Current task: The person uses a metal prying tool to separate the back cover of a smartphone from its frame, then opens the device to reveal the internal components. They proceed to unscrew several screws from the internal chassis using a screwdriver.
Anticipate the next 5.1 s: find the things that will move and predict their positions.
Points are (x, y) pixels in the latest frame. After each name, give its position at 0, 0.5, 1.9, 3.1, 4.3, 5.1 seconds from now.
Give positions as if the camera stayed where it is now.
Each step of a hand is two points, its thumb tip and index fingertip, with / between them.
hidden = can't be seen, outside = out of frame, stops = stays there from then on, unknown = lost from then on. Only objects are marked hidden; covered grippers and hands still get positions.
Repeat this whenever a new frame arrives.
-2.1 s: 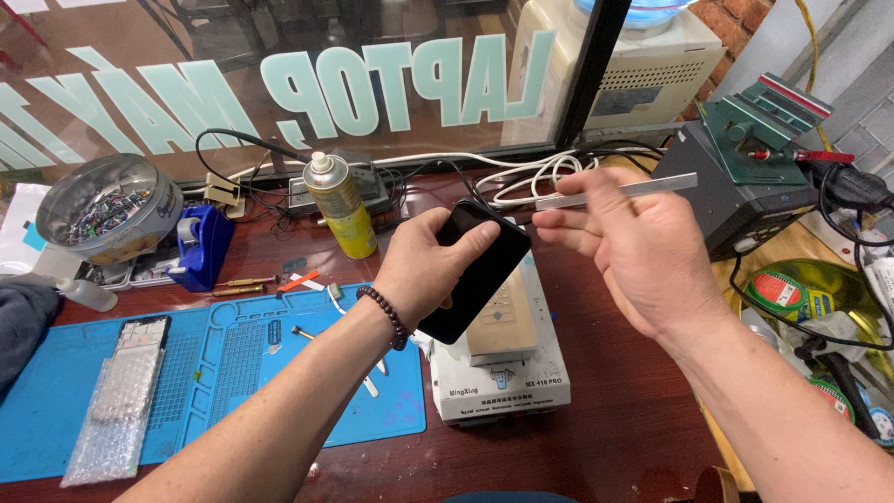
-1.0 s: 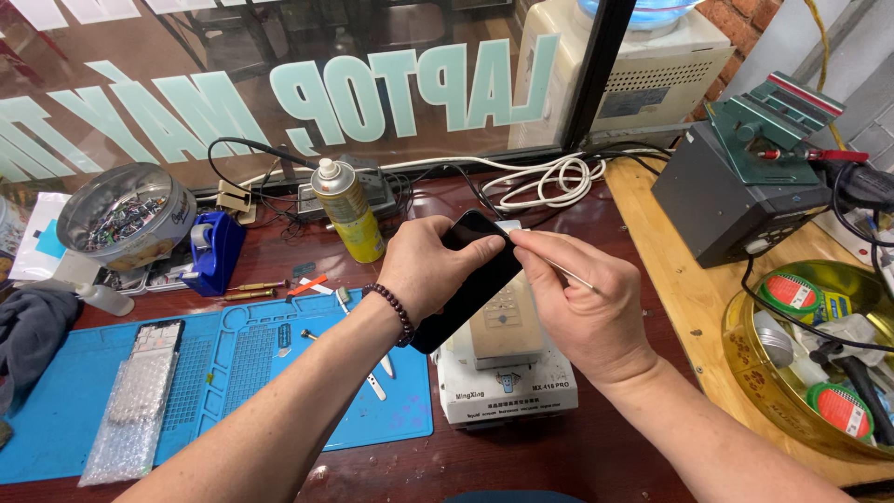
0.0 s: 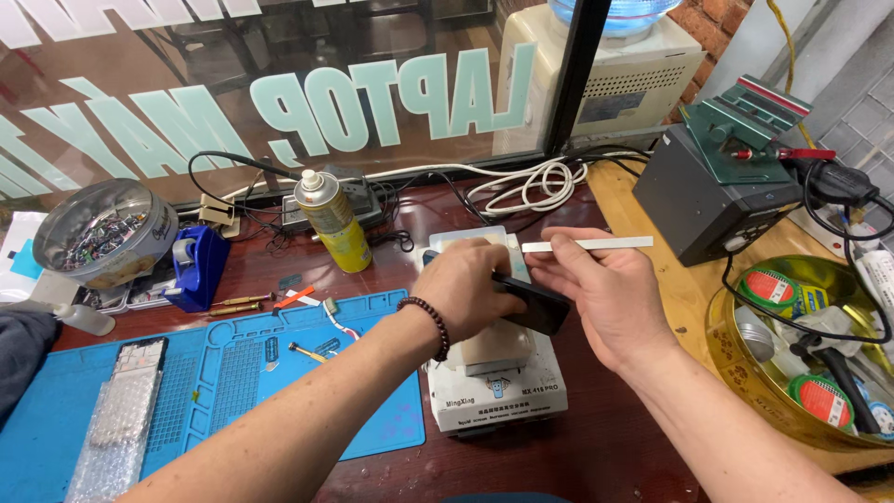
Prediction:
black smartphone: (503, 293) (507, 287) (528, 286) (519, 285) stops
flat metal prying tool: (587, 245) (549, 232) (471, 225) (519, 226) (524, 219) (521, 218)
left hand: (515, 309)/(497, 279) (484, 267)/(472, 255) (508, 272)/(482, 260) (503, 266)/(483, 257) stops
right hand: (562, 241)/(546, 236) (523, 243)/(517, 243) (489, 248)/(491, 242) (496, 235)/(489, 228) (500, 228)/(494, 224) (500, 227)/(494, 222)

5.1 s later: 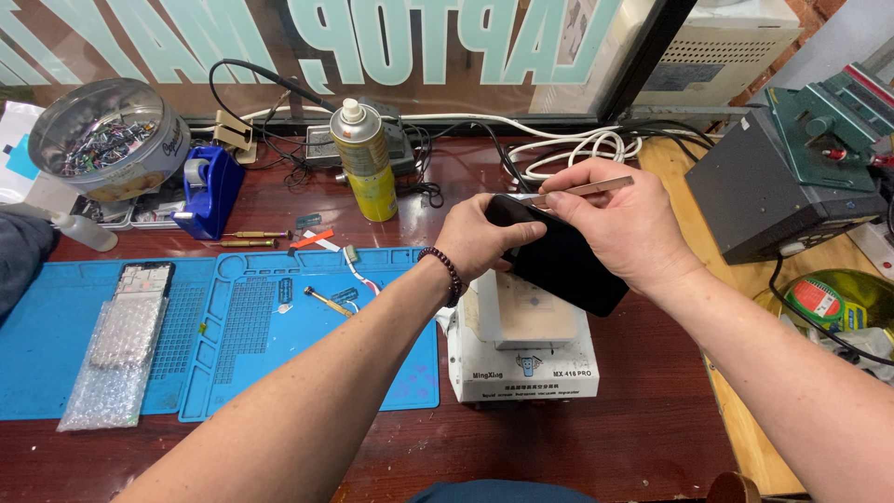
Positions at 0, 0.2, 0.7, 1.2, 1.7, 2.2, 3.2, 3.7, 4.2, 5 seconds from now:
black smartphone: (555, 256) (553, 257) (555, 258) (548, 256) (538, 254) (545, 256) (553, 258) (549, 258) (548, 257) (526, 258)
flat metal prying tool: (578, 190) (574, 196) (608, 205) (594, 214) (579, 244) (582, 209) (574, 171) (562, 187) (563, 188) (542, 247)
right hand: (553, 197)/(546, 190) (547, 201)/(542, 193) (585, 209)/(580, 202) (572, 221)/(566, 209) (555, 237)/(546, 215) (561, 214)/(548, 201) (545, 180)/(537, 175) (540, 195)/(535, 187) (539, 197)/(535, 189) (523, 231)/(508, 211)

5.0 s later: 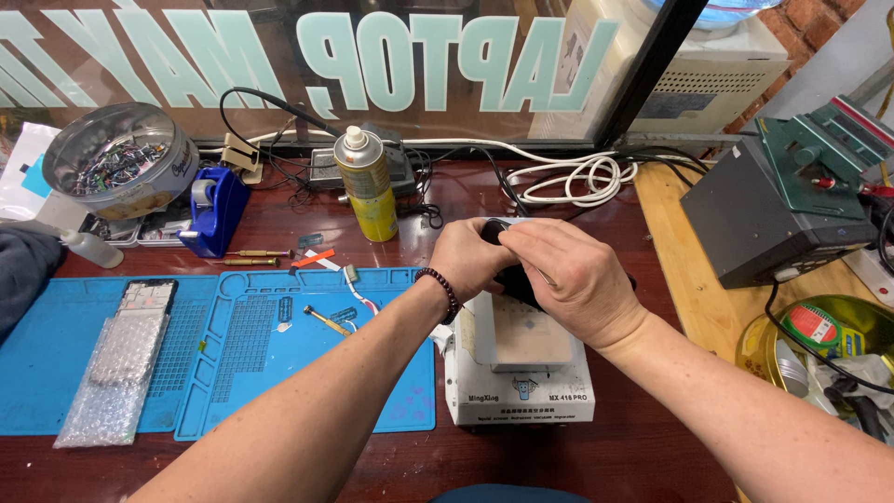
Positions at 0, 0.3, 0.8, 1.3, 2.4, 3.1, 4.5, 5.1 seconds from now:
black smartphone: (524, 279) (541, 280) (564, 246) (558, 239) (554, 225) (531, 270) (537, 272) (540, 276)
flat metal prying tool: (538, 270) (534, 222) (596, 162) (708, 119) (661, 230) (626, 209) (541, 219) (534, 209)
left hand: (525, 249)/(514, 244) (534, 249)/(519, 244) (547, 222)/(533, 216) (510, 170)/(520, 181) (507, 250)/(517, 245) (486, 252)/(487, 245) (499, 242)/(503, 243) (510, 244)/(506, 244)
right hand: (519, 254)/(505, 234) (521, 222)/(513, 212) (573, 174)/(558, 169) (672, 113)/(649, 100) (617, 221)/(618, 214) (609, 196)/(583, 205) (519, 223)/(511, 215) (515, 226)/(512, 219)

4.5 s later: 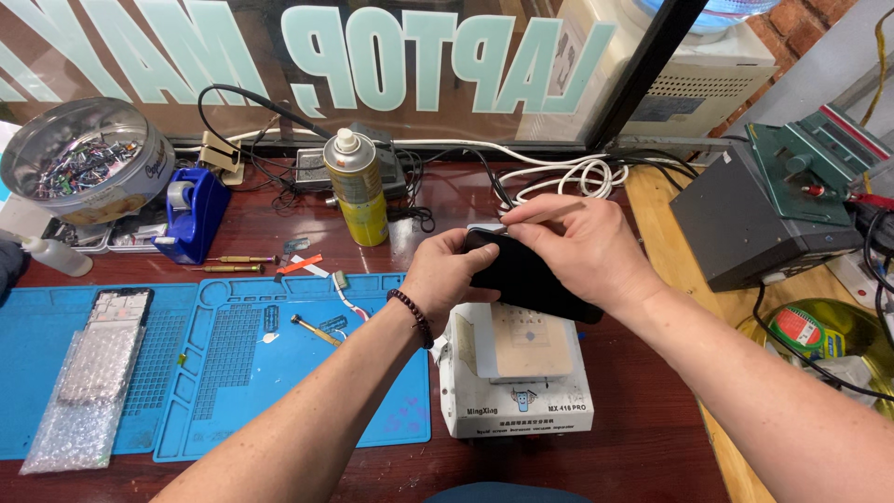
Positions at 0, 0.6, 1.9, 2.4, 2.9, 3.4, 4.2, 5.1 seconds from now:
black smartphone: (531, 277) (535, 281) (534, 273) (528, 273) (538, 273) (536, 270) (526, 273) (563, 219)
flat metal prying tool: (538, 225) (531, 214) (596, 235) (577, 249) (607, 207) (625, 233) (594, 277) (630, 186)
left hand: (493, 246)/(497, 247) (505, 249)/(500, 248) (494, 222)/(493, 239) (510, 225)/(499, 238) (514, 228)/(498, 239) (509, 224)/(495, 237) (507, 227)/(498, 240) (604, 247)/(601, 128)
right hand: (516, 229)/(507, 221) (512, 232)/(508, 224) (574, 246)/(564, 240) (557, 251)/(554, 239) (582, 228)/(573, 224) (592, 247)/(586, 242) (583, 278)/(581, 268) (583, 209)/(570, 200)

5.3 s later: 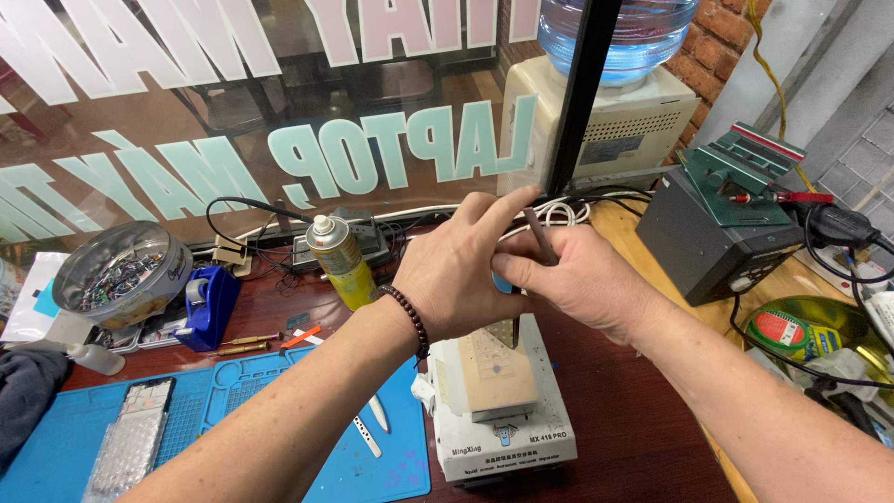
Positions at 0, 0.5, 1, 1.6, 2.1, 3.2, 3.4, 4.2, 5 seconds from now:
black smartphone: (504, 289) (499, 289) (503, 288) (509, 285) (509, 283) (499, 302) (501, 305) (514, 322) (520, 321)
flat metal prying tool: (542, 242) (549, 265) (537, 251) hidden hidden hidden hidden (526, 290) (533, 251)
left hand: (522, 306)/(527, 191) (525, 289)/(486, 219) (520, 291)/(480, 224) (532, 288)/(489, 224) (531, 296)/(489, 230) (484, 280)/(508, 295) (488, 285)/(513, 304) (535, 325)/(495, 291) (545, 319)/(473, 290)
right hand: (495, 260)/(488, 262) (522, 264)/(528, 297) (525, 259)/(526, 300) (515, 241)/(498, 263) (519, 238)/(515, 253) (517, 326)/(519, 288) (522, 331)/(522, 297) (503, 306)/(502, 314) (530, 253)/(515, 246)

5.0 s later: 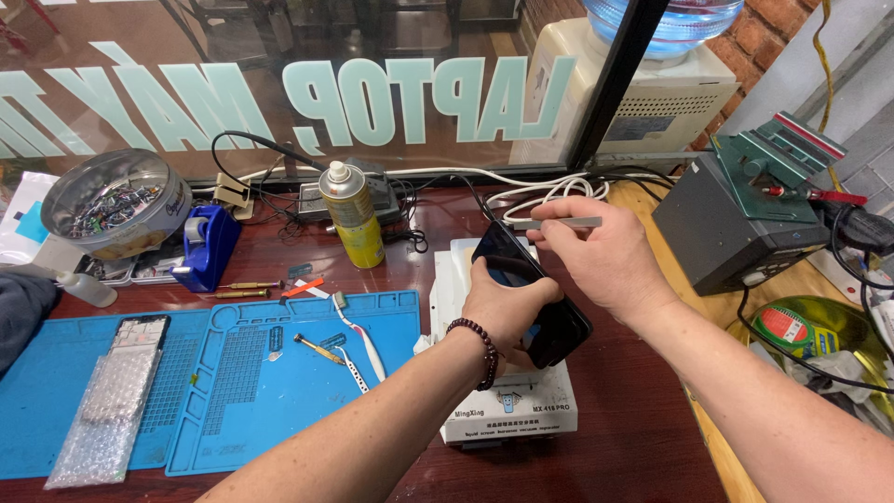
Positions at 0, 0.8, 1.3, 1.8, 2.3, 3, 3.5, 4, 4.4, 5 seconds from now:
black smartphone: (531, 293) (533, 294) (534, 303) (541, 300) (536, 297) (537, 282) (507, 278) (490, 307) (496, 316) (497, 317)
flat metal prying tool: (555, 224) (549, 231) (577, 226) (604, 221) (630, 216) (579, 260) (578, 281) (577, 298) (575, 297) (581, 312)
left hand: (559, 294)/(484, 258) (573, 278)/(506, 265) (564, 277)/(480, 262) (581, 281)/(512, 262) (552, 299)/(496, 264) (542, 304)/(504, 247) (511, 281)/(526, 271) (474, 307)/(472, 283) (476, 384)/(480, 272) (457, 380)/(489, 279)
right hand: (552, 225)/(536, 217) (538, 228)/(526, 222) (511, 246)/(501, 240) (511, 236)/(496, 229) (619, 182)/(596, 195) (538, 258)/(523, 258) (527, 250)/(526, 237) (541, 276)/(539, 286) (539, 292)/(549, 297) (547, 287)/(550, 297)

